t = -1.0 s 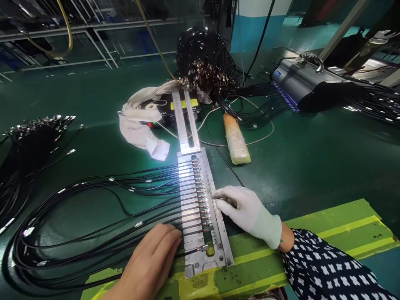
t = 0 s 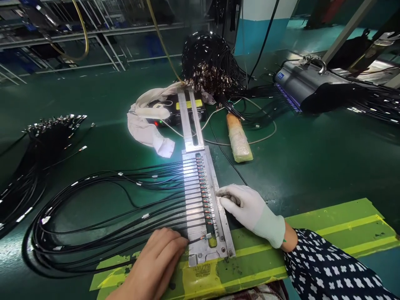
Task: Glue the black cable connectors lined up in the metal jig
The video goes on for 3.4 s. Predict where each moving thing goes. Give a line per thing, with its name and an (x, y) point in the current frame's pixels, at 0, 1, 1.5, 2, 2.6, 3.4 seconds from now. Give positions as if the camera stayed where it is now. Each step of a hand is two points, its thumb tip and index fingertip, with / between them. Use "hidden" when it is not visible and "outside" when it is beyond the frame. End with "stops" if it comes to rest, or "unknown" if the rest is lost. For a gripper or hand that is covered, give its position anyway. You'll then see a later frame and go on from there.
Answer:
single black cable with connector: (109, 268) (111, 265) (63, 287) hidden hidden hidden
left hand: (177, 253)/(191, 246) (174, 250)/(195, 233) (140, 274)/(148, 266) (181, 257)/(197, 241) (187, 256)/(201, 238) (185, 252)/(202, 241)

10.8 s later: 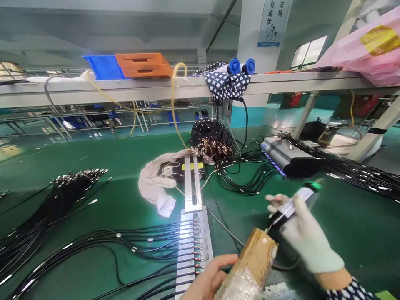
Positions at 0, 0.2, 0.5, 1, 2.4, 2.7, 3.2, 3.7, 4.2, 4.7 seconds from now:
glue dispenser syringe with printed label: (292, 204) (307, 199) (286, 207) (315, 144) (233, 228) (235, 225) stops
tape-wrapped cardboard sleeve: hidden (218, 215) (230, 194) (230, 191) stops
right hand: (295, 197)/(282, 200) (319, 187)/(296, 190) (293, 196)/(271, 201) (267, 149)/(265, 149) (210, 230)/(207, 222) (212, 226)/(210, 218) (211, 223)/(209, 216) (211, 228)/(209, 218) stops

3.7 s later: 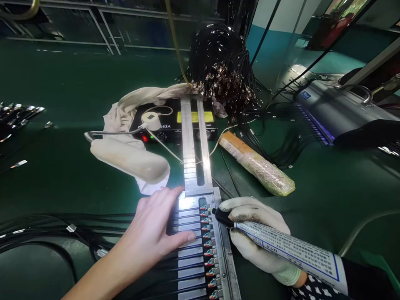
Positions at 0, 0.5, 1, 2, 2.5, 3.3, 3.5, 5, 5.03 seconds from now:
glue dispenser syringe with printed label: (288, 247) (285, 244) (286, 245) (289, 246) (288, 244) (287, 245) (289, 248) (294, 254) (294, 254)
right hand: (232, 231)/(233, 221) (231, 230)/(231, 219) (230, 229)/(231, 220) (234, 229)/(233, 221) (234, 227)/(232, 219) (230, 231)/(230, 220) (232, 232)/(232, 222) (236, 239)/(235, 230) (236, 238)/(235, 230)

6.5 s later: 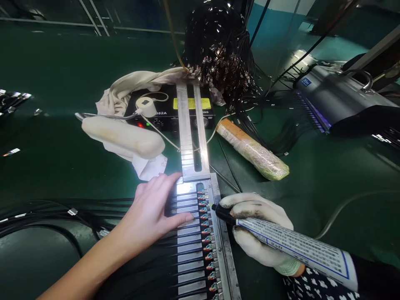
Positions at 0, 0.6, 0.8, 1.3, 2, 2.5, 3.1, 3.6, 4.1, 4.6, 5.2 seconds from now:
glue dispenser syringe with printed label: (292, 244) (289, 240) (290, 242) (289, 240) (298, 250) (292, 250) (296, 252) (292, 249) (291, 246) (296, 250) (321, 262)
right hand: (236, 227)/(234, 217) (232, 227)/(232, 216) (232, 228)/(232, 219) (233, 227)/(231, 216) (236, 231)/(236, 218) (232, 235)/(232, 223) (235, 237)/(234, 227) (233, 238)/(233, 223) (232, 232)/(232, 219) (236, 233)/(234, 226) (250, 243)/(250, 228)

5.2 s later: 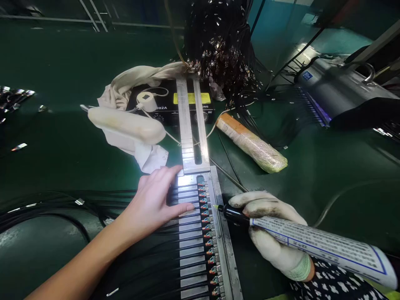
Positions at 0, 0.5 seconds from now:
glue dispenser syringe with printed label: (311, 242) (290, 241)
right hand: (246, 228)/(247, 214) (234, 228)/(233, 218)

